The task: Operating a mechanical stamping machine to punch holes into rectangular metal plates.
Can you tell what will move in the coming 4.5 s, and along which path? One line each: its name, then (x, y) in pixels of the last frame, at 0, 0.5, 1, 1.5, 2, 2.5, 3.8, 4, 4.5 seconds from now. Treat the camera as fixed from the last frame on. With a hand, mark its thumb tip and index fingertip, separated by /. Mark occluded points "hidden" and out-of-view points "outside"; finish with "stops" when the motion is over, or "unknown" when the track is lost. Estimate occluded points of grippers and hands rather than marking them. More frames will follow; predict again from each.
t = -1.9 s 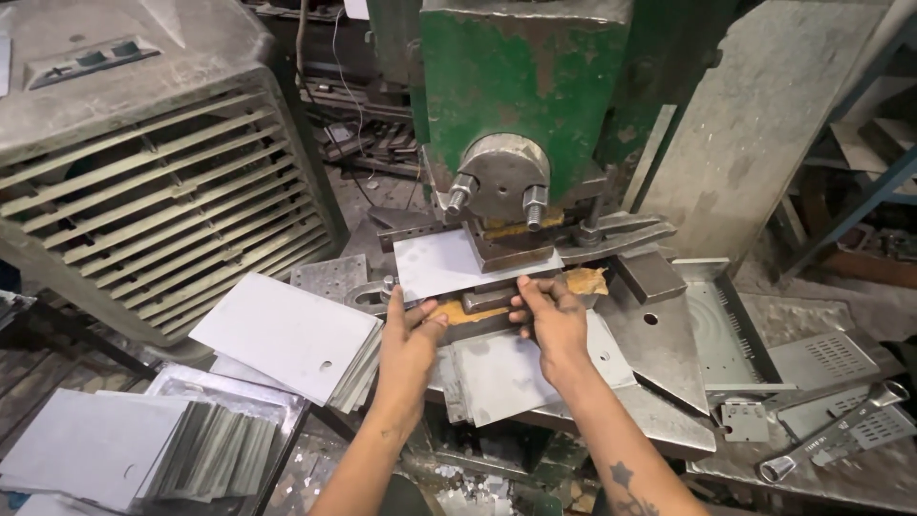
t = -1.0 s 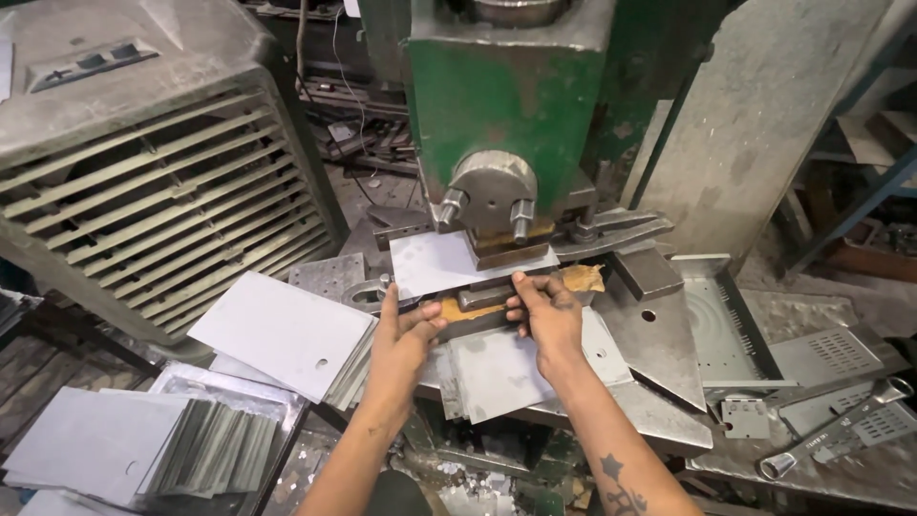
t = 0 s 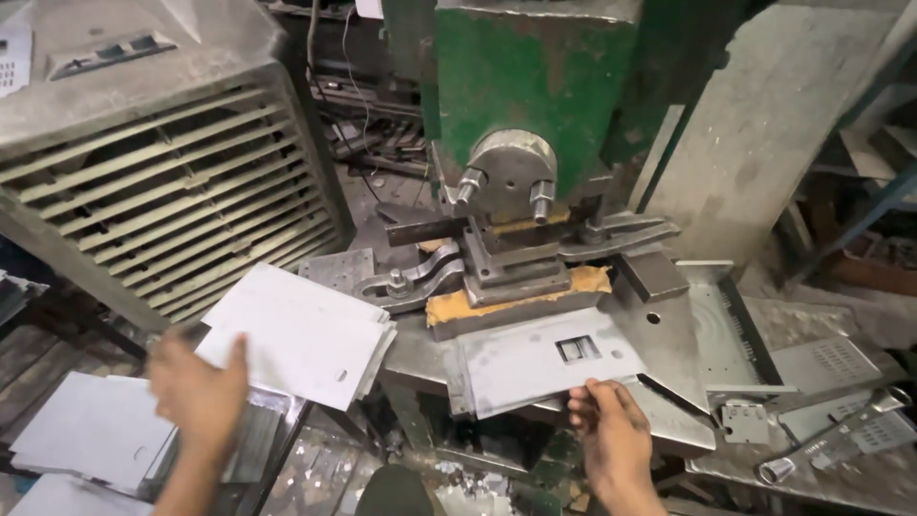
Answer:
rectangular grey metal plate: (294, 334) (392, 315) (481, 272) (481, 257) (483, 257) (484, 255) (543, 367) stops
rectangular grey metal plate: hidden (288, 323) (288, 323) (288, 323) (288, 323) (299, 331) (504, 309) (482, 294) (479, 260)
left hand: (249, 342)/(201, 333) (285, 325)/(290, 317) (411, 309)/(411, 305) (449, 310)/(406, 282) (338, 287)/(311, 271) (337, 332)/(295, 303) (452, 334)/(432, 319) (437, 319)/(428, 310) (432, 307)/(405, 290)
right hand: (596, 382)/(591, 388) (543, 377)/(535, 392) (523, 298)/(518, 302) (521, 276)/(520, 284) (521, 277)/(519, 286) (524, 268)/(520, 276) (534, 332)/(529, 319) (528, 320)/(519, 312) (512, 278)/(514, 289)

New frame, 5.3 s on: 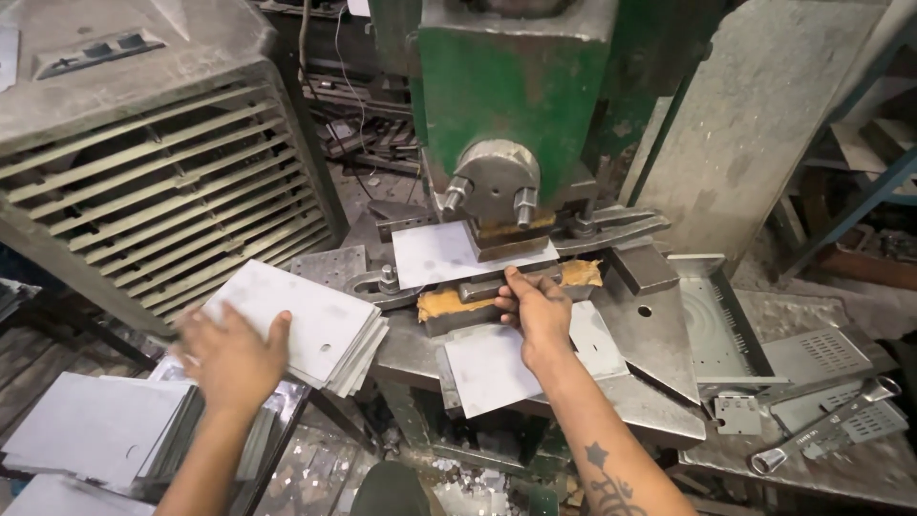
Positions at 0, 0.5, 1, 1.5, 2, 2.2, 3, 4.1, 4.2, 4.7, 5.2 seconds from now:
rectangular grey metal plate: (473, 252) (473, 246) (472, 251) (540, 329) (543, 356) stops
rectangular grey metal plate: (287, 321) (258, 338) (263, 341) (252, 313) (477, 288) (467, 268) (468, 253) (475, 250) stops
left hand: (284, 313)/(217, 303) (240, 340)/(210, 352) (221, 346)/(230, 367) (213, 342)/(221, 346) (452, 308)/(444, 297) (439, 291)/(449, 294) (420, 306)/(377, 271) (427, 317)/(386, 268) (426, 316)/(387, 267) (424, 317)/(386, 264) (429, 316)/(399, 267)
right hand: (512, 269)/(515, 282) (512, 268)/(507, 271) (511, 262)/(508, 270) (584, 361)/(579, 366) (520, 324)/(515, 325) (513, 291)/(508, 293) (523, 266)/(524, 288) (527, 264)/(533, 287) (527, 264)/(533, 287) (528, 263)/(532, 287) (527, 268)/(520, 274)

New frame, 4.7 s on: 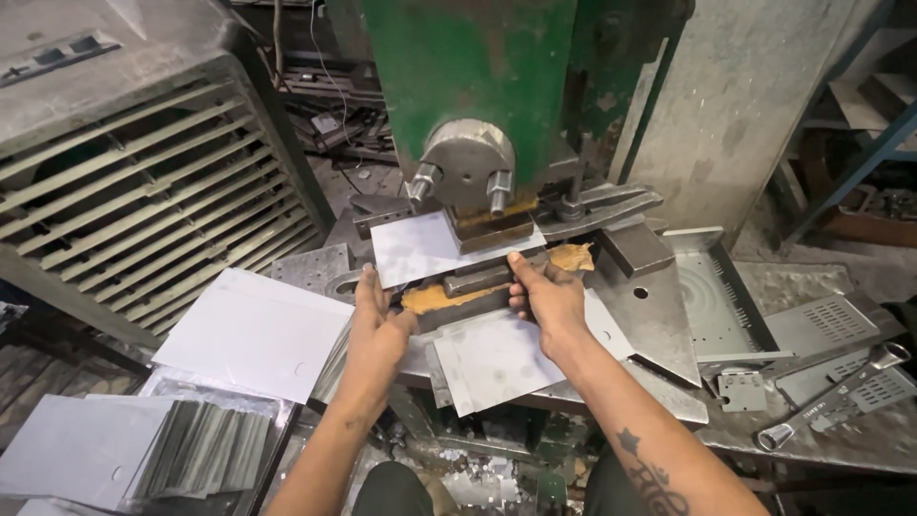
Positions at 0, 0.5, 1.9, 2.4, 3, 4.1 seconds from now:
rectangular grey metal plate: (456, 247) (459, 244) (532, 350) stops
rectangular grey metal plate: (255, 334) (255, 334) (428, 327) (448, 249) stops
left hand: (410, 319)/(369, 266) (416, 317)/(383, 268) (355, 363)/(324, 349) (406, 295)/(376, 285) (416, 316)/(373, 285) (192, 379)/(161, 386)
right hand: (515, 255)/(521, 280) (515, 260)/(508, 267) (525, 371)/(517, 369) (496, 263)/(494, 268) (498, 259)/(499, 270) (500, 258)/(496, 262)

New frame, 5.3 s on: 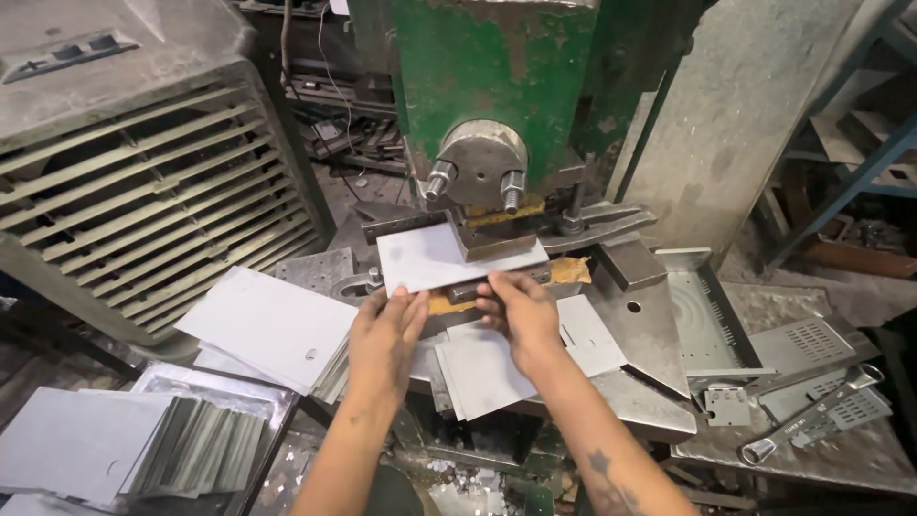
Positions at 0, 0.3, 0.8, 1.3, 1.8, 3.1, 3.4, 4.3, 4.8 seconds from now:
rectangular grey metal plate: (460, 257) (455, 254) (460, 254) (455, 254) (529, 358) stops
rectangular grey metal plate: (269, 328) (269, 328) (269, 328) (248, 336) (245, 354) (454, 257) (460, 252) stops
left hand: (397, 293)/(399, 289) (420, 309)/(383, 283) (404, 325)/(364, 283) (257, 345)/(176, 381) (186, 354)/(201, 369) (406, 298)/(415, 298) (414, 305)/(385, 286) (286, 339)/(246, 315) (288, 335)/(248, 315)
right hand: (499, 280)/(496, 280) (491, 270)/(490, 276) (492, 270)/(495, 281) (490, 267)/(491, 277) (511, 294)/(509, 298) (495, 278)/(494, 284) (498, 268)/(498, 280) stops

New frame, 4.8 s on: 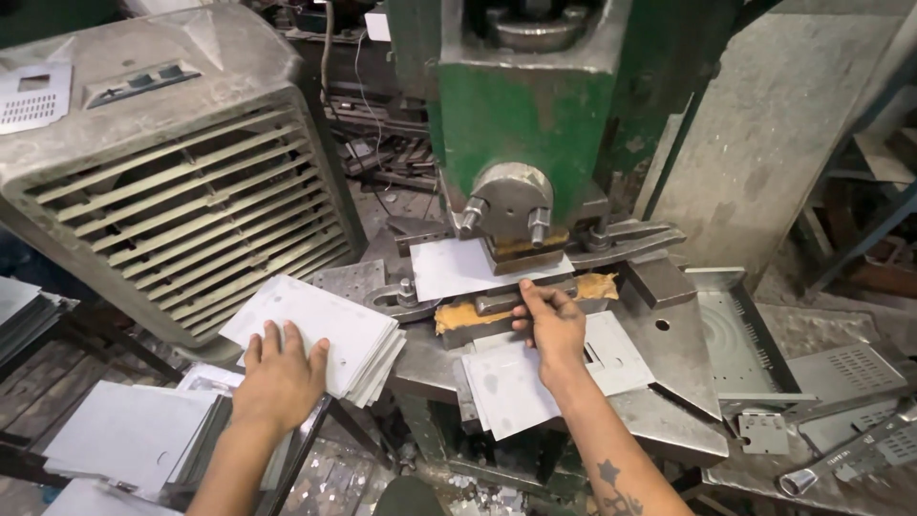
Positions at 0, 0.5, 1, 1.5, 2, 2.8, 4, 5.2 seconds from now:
rectangular grey metal plate: (489, 265) (491, 266) (561, 370) (561, 370) (561, 370) (561, 370) hidden hidden
rectangular grey metal plate: (309, 334) (309, 334) (310, 329) (432, 335) (483, 266) (488, 266) (561, 365) (558, 373)
rectangular grey metal plate: hidden hidden hidden (300, 330) (300, 330) (300, 330) (311, 332) (485, 264)
left hand: (320, 342)/(283, 322) (322, 340)/(286, 320) (351, 332)/(310, 299) (387, 345)/(344, 315) (409, 304)/(413, 297) (347, 323)/(310, 307) (351, 326)/(308, 303) (410, 309)/(420, 304)
right hand: (525, 282)/(526, 298) (531, 281)/(530, 284) (548, 417)/(544, 431) (500, 359)/(489, 363) (529, 287)/(529, 291) (532, 281)/(533, 292) (607, 384)/(603, 396) (533, 282)/(534, 290)

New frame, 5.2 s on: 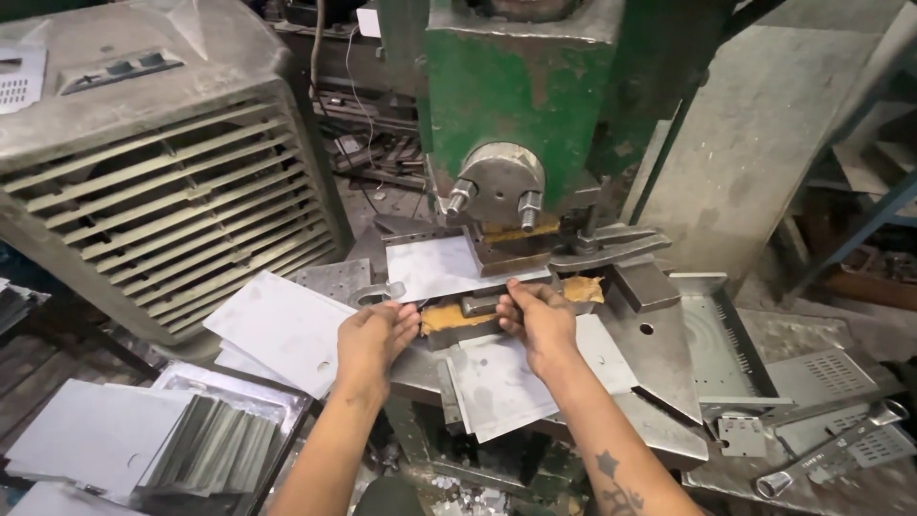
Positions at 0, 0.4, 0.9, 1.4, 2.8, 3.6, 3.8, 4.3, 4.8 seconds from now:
rectangular grey metal plate: (466, 265) (470, 265) (469, 266) (540, 366) (534, 375) (534, 375) (534, 375) (534, 375) hidden
rectangular grey metal plate: (285, 330) (285, 330) (285, 330) (286, 333) (466, 264) (467, 266) (467, 268) (478, 280) (529, 367)
left hand: (389, 310)/(400, 304) (384, 304)/(392, 302) (325, 334)/(288, 312) (316, 320)/(285, 306) (398, 299)/(400, 297) (397, 300)/(396, 299) (388, 298)/(385, 297) (314, 294)/(309, 291) (300, 315)/(249, 282)
right hand: (514, 282)/(514, 291) (520, 281)/(522, 294) (519, 277)/(515, 282) (594, 379)/(589, 386) (514, 280)/(514, 293) (514, 285)/(511, 295) (514, 284)/(511, 295) (522, 291)/(520, 294) (551, 387)/(545, 405)

